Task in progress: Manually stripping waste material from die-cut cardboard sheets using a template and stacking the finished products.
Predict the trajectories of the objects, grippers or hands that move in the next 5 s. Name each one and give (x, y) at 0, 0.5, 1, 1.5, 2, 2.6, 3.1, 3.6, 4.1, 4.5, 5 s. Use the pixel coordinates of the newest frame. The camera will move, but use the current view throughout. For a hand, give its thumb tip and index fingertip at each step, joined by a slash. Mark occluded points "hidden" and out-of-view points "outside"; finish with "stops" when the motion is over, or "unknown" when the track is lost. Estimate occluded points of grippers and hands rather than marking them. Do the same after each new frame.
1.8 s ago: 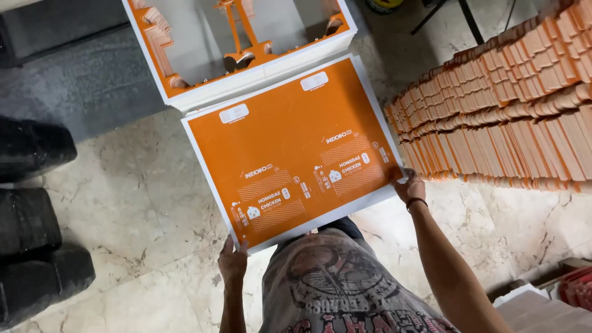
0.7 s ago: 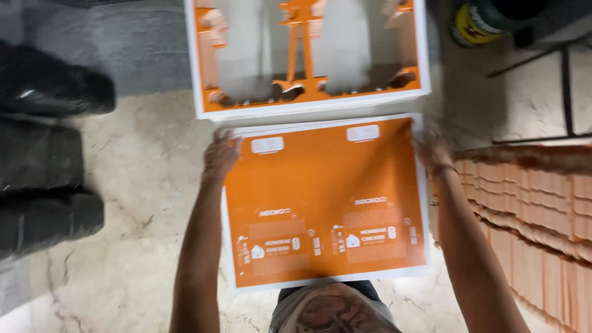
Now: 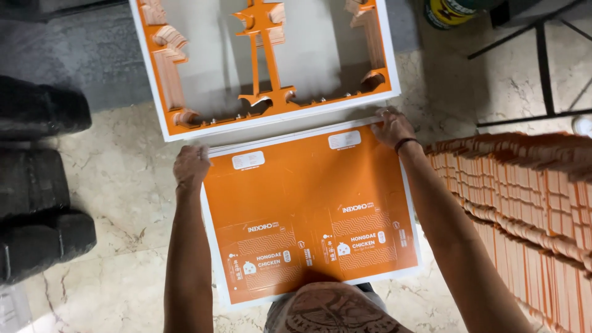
batch of orange die-cut cardboard sheets: (308, 211) (311, 216) (295, 208) (297, 205) (296, 206) (295, 207) (301, 208) (311, 214) (301, 212) stops
left hand: (208, 148)/(204, 149) (205, 151)/(198, 156) (218, 272)/(213, 268) (226, 290)/(216, 280) (226, 290)/(213, 277) (226, 287)/(212, 275) (227, 287)/(212, 274) (222, 287)/(211, 274) (221, 297)/(216, 281) stops
right hand: (372, 126)/(378, 115) (405, 132)/(409, 132) (399, 235)/(399, 243) (395, 237)/(408, 237) (402, 249)/(411, 245) (419, 267)/(419, 263) (423, 274)/(417, 269) (428, 280)/(428, 278) (404, 262)/(412, 256) (404, 262)/(407, 255) (401, 250)/(408, 247)

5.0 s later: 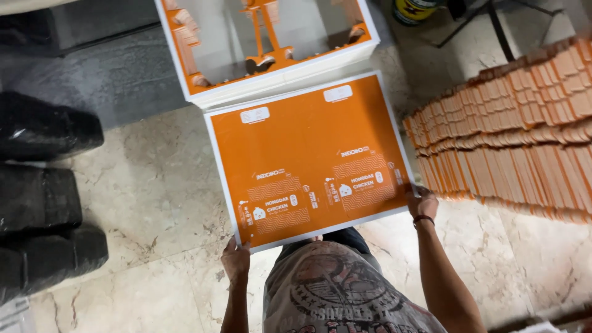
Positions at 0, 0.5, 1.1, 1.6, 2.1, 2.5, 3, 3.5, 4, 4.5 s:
batch of orange die-cut cardboard sheets: (309, 160) (318, 159) (309, 159) (314, 159) (315, 168) (310, 185) (317, 184) (300, 180) (302, 203) (320, 198)
left hand: (248, 242)/(241, 233) (249, 241)/(239, 234) (247, 240)/(241, 234) (249, 240)/(241, 233) (238, 232)/(234, 226) (234, 253)/(235, 249) (249, 263)/(243, 251) (221, 296)/(206, 281) (239, 292)/(232, 288) (268, 289)/(270, 281)
right hand: (407, 187)/(413, 187) (407, 191)/(419, 188) (405, 191)/(417, 198) (412, 186)/(421, 183) (411, 197)/(406, 197) (402, 217)/(403, 219) (418, 212)/(416, 212) (429, 225)/(401, 236) (415, 219)/(405, 224) (429, 210)/(429, 221)

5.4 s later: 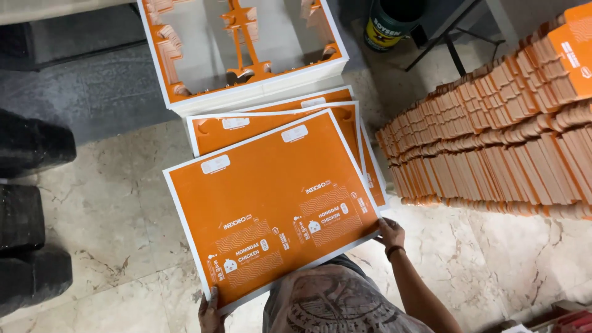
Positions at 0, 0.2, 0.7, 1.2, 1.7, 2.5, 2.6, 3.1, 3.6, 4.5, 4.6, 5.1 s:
batch of orange die-cut cardboard sheets: (275, 209) (282, 202) (285, 200) (282, 196) (278, 197) (294, 168) (294, 163) (290, 190) (294, 186) (295, 183) (294, 182) (293, 194)
left hand: (216, 286)/(214, 283) (235, 287)/(234, 282) (239, 293)/(224, 275) (194, 274)/(177, 260) (121, 285)/(161, 266) (62, 190)/(124, 190) (22, 227)/(125, 209) (222, 276)/(213, 269) (263, 242)/(243, 228) (366, 223)/(361, 193) (368, 212)/(361, 186) (377, 212)/(364, 176)
right hand: (380, 218)/(381, 218) (390, 207)/(394, 208) (398, 186)/(394, 188) (396, 196)/(389, 193) (403, 186)/(401, 187) (475, 74)/(461, 103) (496, 85)/(474, 108) (388, 228)/(388, 227) (366, 234)/(367, 239) (383, 231)/(378, 233) (393, 219)/(383, 225) (374, 216)/(379, 225)

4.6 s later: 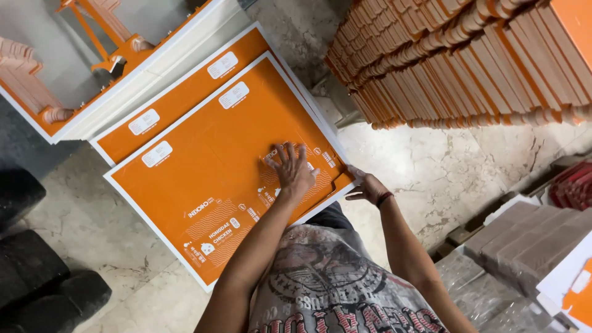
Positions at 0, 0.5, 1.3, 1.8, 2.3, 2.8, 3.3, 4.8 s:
batch of orange die-cut cardboard sheets: (231, 168) (233, 182) (233, 178) (231, 170) (233, 177) (231, 173) (220, 176) (233, 171)
left hand: (318, 172)/(303, 146) (331, 166)/(306, 131) (301, 129)/(273, 102) (304, 121)/(274, 98) (296, 134)/(279, 109) (257, 205)/(255, 180) (290, 204)/(261, 161) (247, 246)/(227, 208)
right hand: (348, 168)/(344, 173) (324, 175)/(335, 179) (318, 117)/(320, 138) (316, 113)/(312, 142) (318, 130)/(323, 137) (318, 204)/(313, 211) (282, 215)/(282, 206) (252, 242)/(266, 246)

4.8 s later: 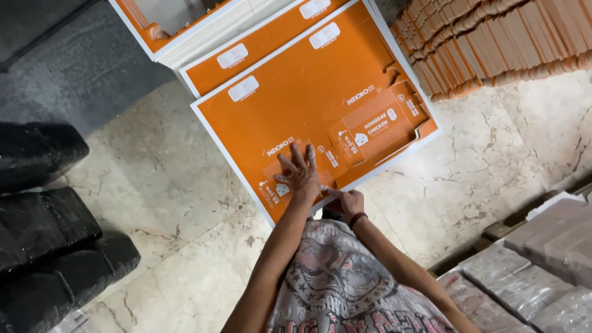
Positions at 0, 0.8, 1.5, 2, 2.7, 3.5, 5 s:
batch of orange die-cut cardboard sheets: (316, 111) (318, 113) (319, 111) (318, 107) (318, 111) (322, 107) (305, 116)
left hand: (324, 188)/(308, 147) (323, 173)/(305, 143) (326, 152)/(308, 113) (294, 203)/(281, 158) (271, 177)/(265, 157) (274, 194)/(275, 190) (238, 170)/(253, 174)
right hand: (327, 187)/(337, 194) (352, 170)/(343, 177) (344, 156)/(344, 162) (295, 207)/(297, 213) (290, 203)/(287, 219) (266, 183)/(290, 185) (233, 167)/(254, 175)

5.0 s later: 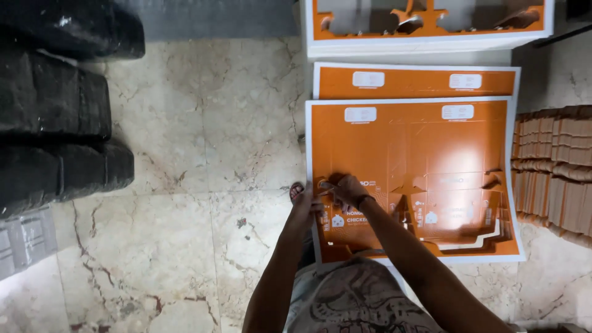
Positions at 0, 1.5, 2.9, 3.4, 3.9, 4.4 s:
left hand: (310, 180)/(319, 191) (310, 234)/(291, 221) (388, 183)/(379, 143) (398, 182)/(379, 150) (439, 195)/(417, 200) (408, 184)/(423, 197)
right hand: (318, 183)/(331, 200) (401, 207)/(403, 218) (419, 183)/(415, 203) (422, 189)/(413, 208) (429, 198)/(423, 209) (430, 186)/(436, 195)

